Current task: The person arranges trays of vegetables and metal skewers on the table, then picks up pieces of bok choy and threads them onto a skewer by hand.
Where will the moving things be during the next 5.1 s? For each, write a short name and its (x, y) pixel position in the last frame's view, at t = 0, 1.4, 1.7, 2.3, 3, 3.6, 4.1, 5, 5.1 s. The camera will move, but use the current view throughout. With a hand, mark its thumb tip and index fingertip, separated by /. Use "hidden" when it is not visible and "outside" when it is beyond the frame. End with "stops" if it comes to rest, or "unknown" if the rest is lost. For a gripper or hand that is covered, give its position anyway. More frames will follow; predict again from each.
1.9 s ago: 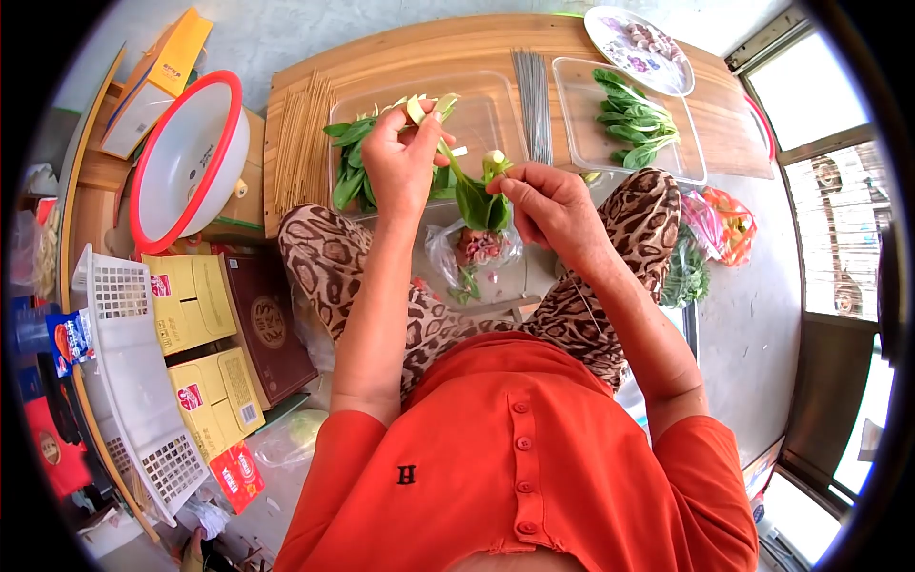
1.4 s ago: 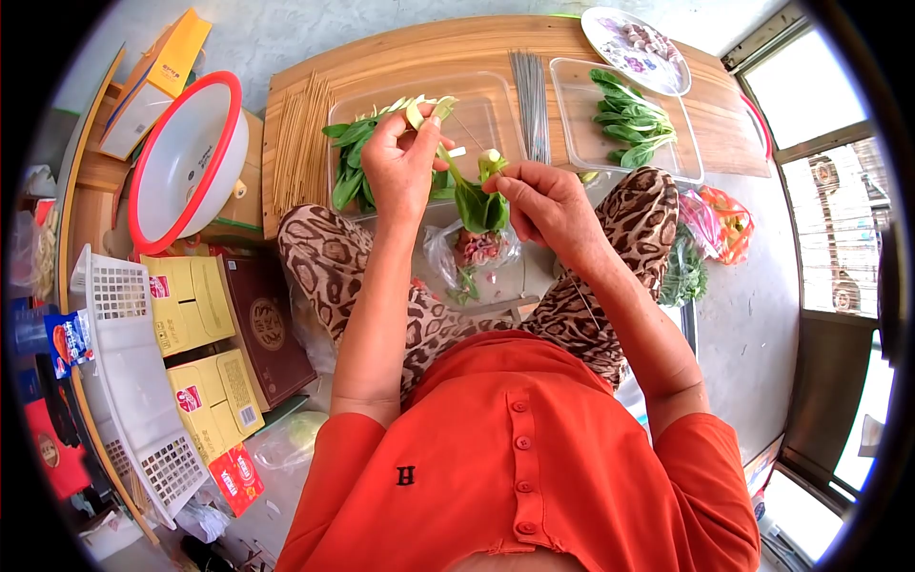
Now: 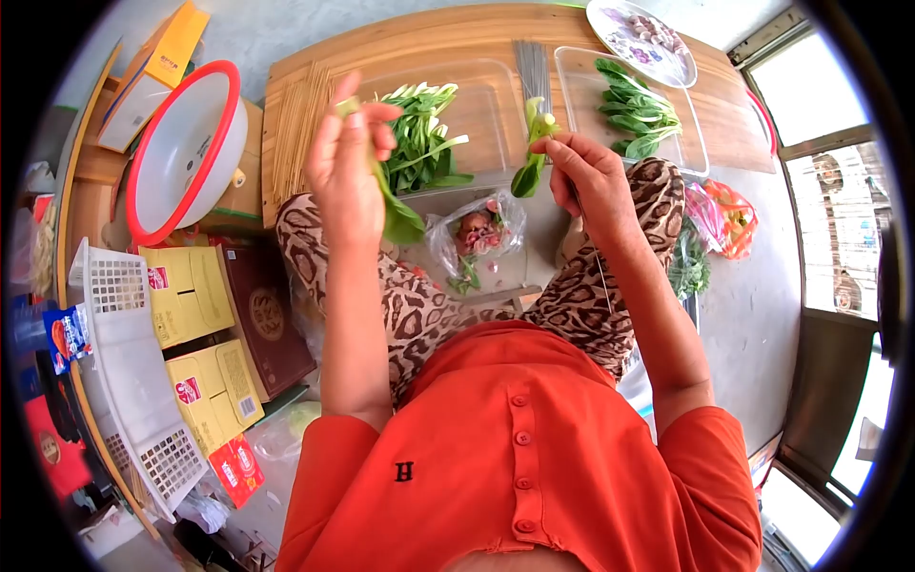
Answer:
metal skewer threaded with bok choy: (538, 143) (494, 178) (503, 168) (575, 177) (527, 162) (509, 168) (507, 179) (520, 185) (523, 182)
bok choy piece: (383, 189) (468, 171) (485, 167) hidden hidden hidden hidden hidden hidden
bok choy piece: hidden hidden hidden (436, 154) (469, 157) (469, 166) (461, 161) (474, 176) (478, 174)
left hand: (362, 110)/(367, 80) (451, 118)/(465, 109) (481, 126)/(496, 110) (456, 136)/(457, 131) (471, 92)/(493, 92) (457, 99)/(486, 94) (450, 116)/(479, 107) (497, 145)/(514, 143) (505, 151)/(521, 145)
right hand: (552, 144)/(533, 154) (510, 186)/(497, 203) (522, 172)/(501, 188) (594, 179)/(575, 190) (551, 167)/(532, 181) (532, 175)/(515, 191) (535, 185)/(519, 204) (546, 182)/(527, 199) (547, 180)/(529, 198)

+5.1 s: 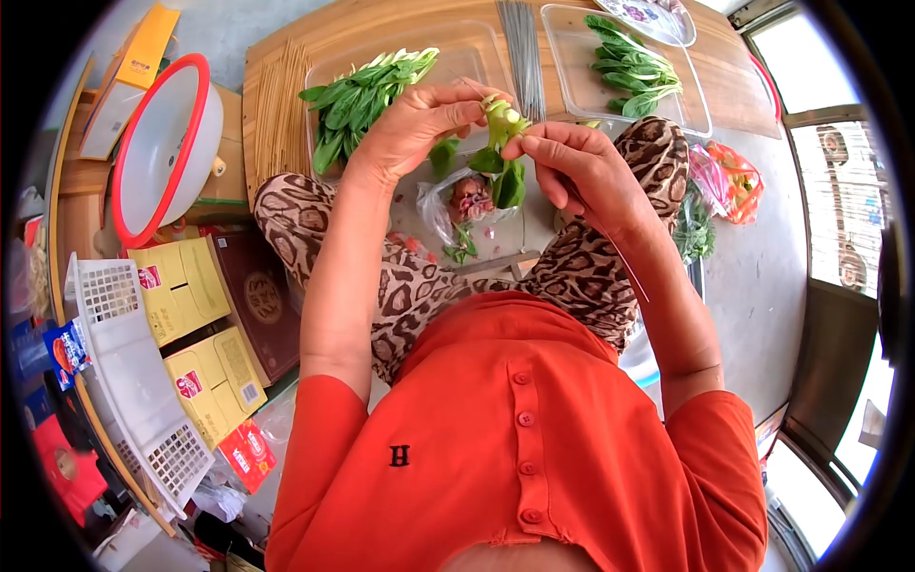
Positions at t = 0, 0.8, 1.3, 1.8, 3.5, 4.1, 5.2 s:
metal skewer threaded with bok choy: (503, 144) (540, 145) (539, 143) (532, 144) (483, 143) (482, 144) (468, 148)
bok choy piece: hidden hidden hidden (410, 94) (419, 101) (415, 99) (431, 161)
left hand: (482, 111)/(501, 104) (405, 67)/(402, 61) (390, 67)/(396, 60) (434, 89)/(427, 87) (426, 79)/(435, 71) (431, 86)/(422, 68) (463, 116)/(477, 106)
right hand: (530, 141)/(511, 161) (567, 150)/(549, 164) (564, 150)/(546, 163) (557, 148)/(539, 162) (515, 148)/(492, 166) (515, 154)/(493, 171) (534, 154)/(516, 175)

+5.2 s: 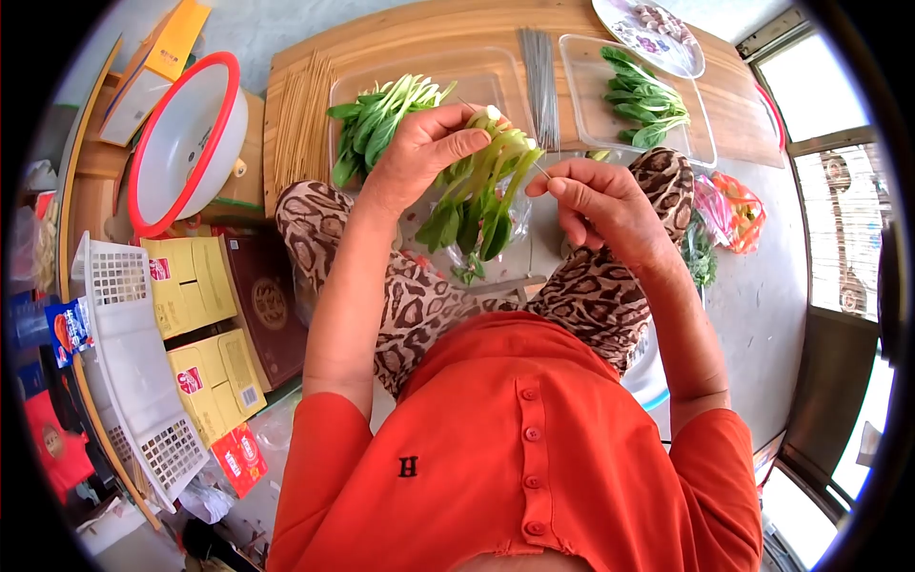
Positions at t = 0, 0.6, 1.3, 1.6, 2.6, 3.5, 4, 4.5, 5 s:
metal skewer threaded with bok choy: (493, 169) (497, 185) (520, 192) (561, 174) (538, 151) (513, 153) stops
bok choy piece: hidden hidden hidden (413, 120) (425, 98) (444, 119) (444, 122) (444, 124) (471, 130)
left hand: (491, 139)/(502, 130) (498, 157)/(516, 150) (513, 157)/(526, 158) (433, 103)/(435, 99) (414, 52)/(426, 49) (447, 82)/(446, 73) unknown
right hand: (554, 178)/(535, 197) (555, 191)/(541, 211) (562, 190)/(552, 215) (590, 185)/(576, 205) (572, 163)/(556, 185) (546, 169)/(530, 190) stops

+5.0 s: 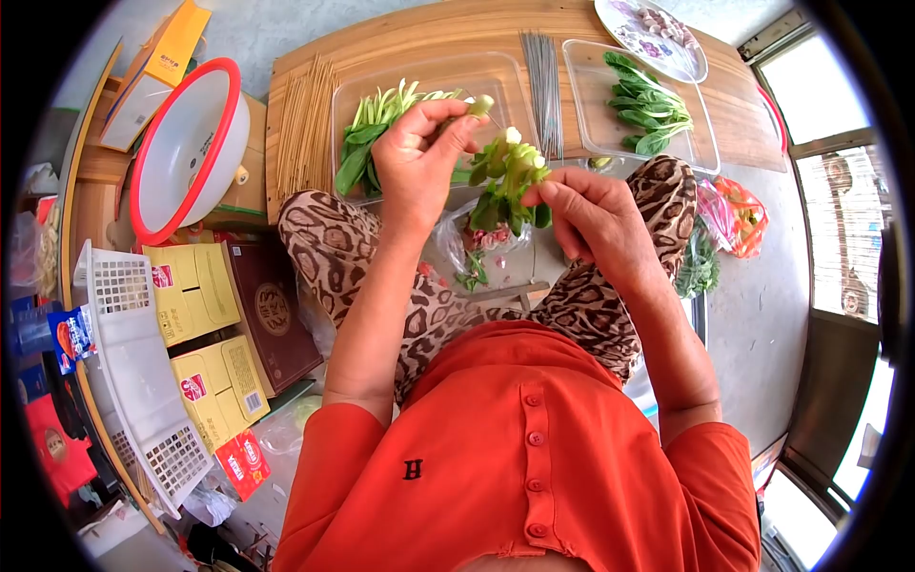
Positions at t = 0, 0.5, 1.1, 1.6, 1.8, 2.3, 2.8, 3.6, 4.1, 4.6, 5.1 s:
metal skewer threaded with bok choy: (513, 173) (538, 165) (580, 173) (558, 157) (534, 144) (523, 148) (512, 152) (590, 166) (600, 170) (542, 152) (507, 154)
bok choy piece: hidden hidden (440, 128) (453, 85) (457, 102) (467, 114) (471, 114) hidden hidden hidden hidden
bok choy piece: hidden hidden hidden hidden hidden hidden hidden hidden (434, 112) (452, 119) (460, 127)
left hand: (467, 119)/(465, 108) (462, 98)/(464, 85) (463, 111)/(460, 103) (461, 59)/(458, 51) (466, 58)/(464, 49) (471, 79)/(467, 65) (471, 83)/(468, 72) (456, 105)/(459, 100) (434, 102)/(437, 85) (459, 86)/(457, 76) (461, 100)/(458, 86)
right hand: (548, 186)/(532, 209) (580, 176)/(561, 197) (614, 192)/(597, 208) (593, 176)/(575, 192) (572, 160)/(552, 180) unknown

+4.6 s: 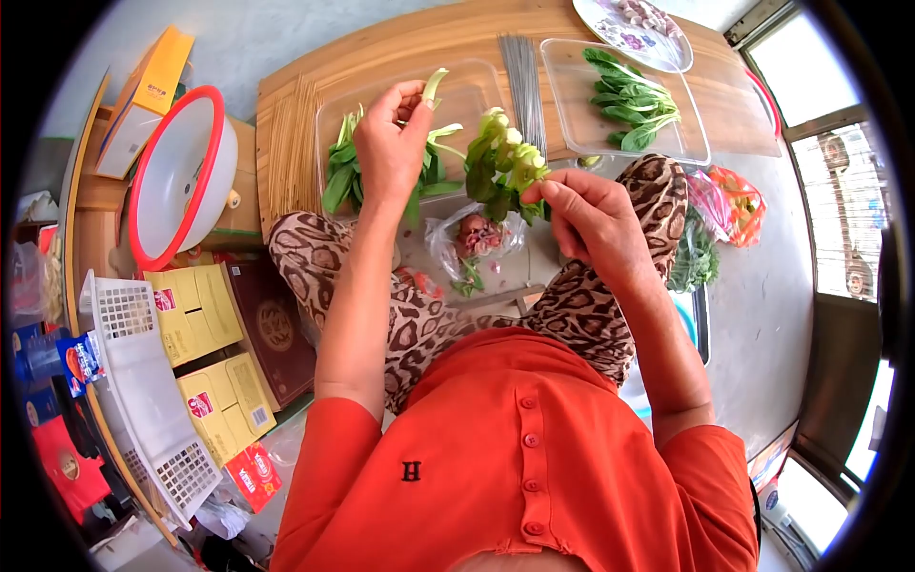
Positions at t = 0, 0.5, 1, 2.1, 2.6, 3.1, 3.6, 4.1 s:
metal skewer threaded with bok choy: (508, 164) (470, 170) hidden (543, 177) (534, 173) (475, 179) stops
bok choy piece: hidden hidden hidden (427, 134) (408, 120) hidden hidden hidden
left hand: (427, 102)/(424, 91) (427, 118)/(423, 103) (424, 121)/(418, 104) (444, 129)/(444, 119) (425, 96)/(425, 90) (412, 111)/(404, 98) (413, 118)/(404, 108) (419, 130)/(417, 117)
right hand: (548, 185)/(530, 204) (516, 188)/(501, 211) unknown

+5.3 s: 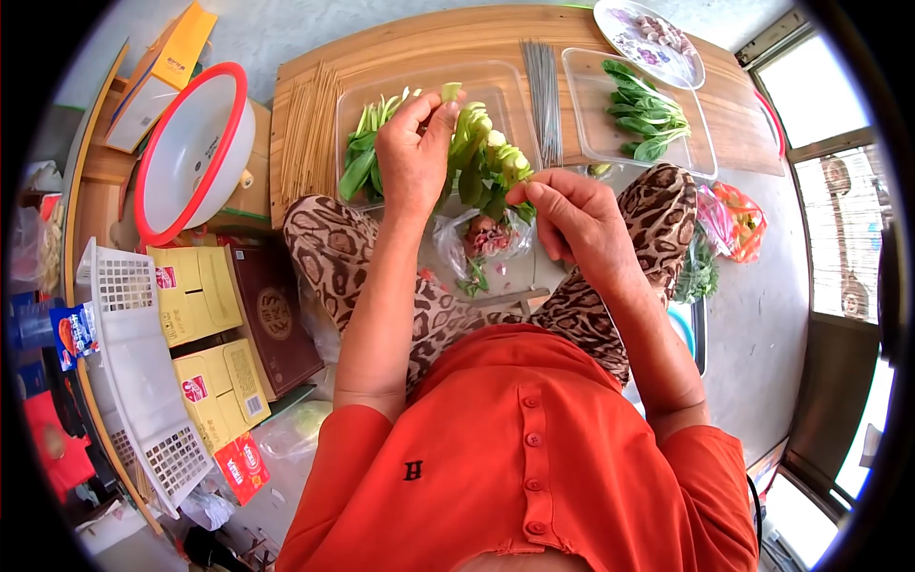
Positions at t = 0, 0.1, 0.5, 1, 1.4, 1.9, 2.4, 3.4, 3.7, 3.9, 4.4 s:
metal skewer threaded with bok choy: (489, 157) (490, 157) (489, 161) (490, 170) (484, 183) (487, 195) (475, 197) (482, 208) (485, 210) (485, 210) (499, 200)
left hand: (457, 103)/(453, 102) (457, 105)/(453, 108) (458, 110)/(449, 110) (464, 133)/(484, 110) (485, 153)/(492, 139) (494, 170)/(497, 156) (471, 164)/(484, 150) (498, 189)/(505, 177) (502, 195)/(509, 183) (503, 195)/(511, 182) (499, 170)/(513, 154)
right hand: (534, 187)/(515, 205) (533, 188)/(515, 206) (532, 189)/(515, 208) (555, 183)/(533, 208) (563, 208)/(549, 227) (559, 215)/(548, 235) (557, 208)/(543, 231) (554, 212)/(539, 236) (552, 211)/(538, 235) (551, 211)/(537, 235) (563, 208)/(549, 232)

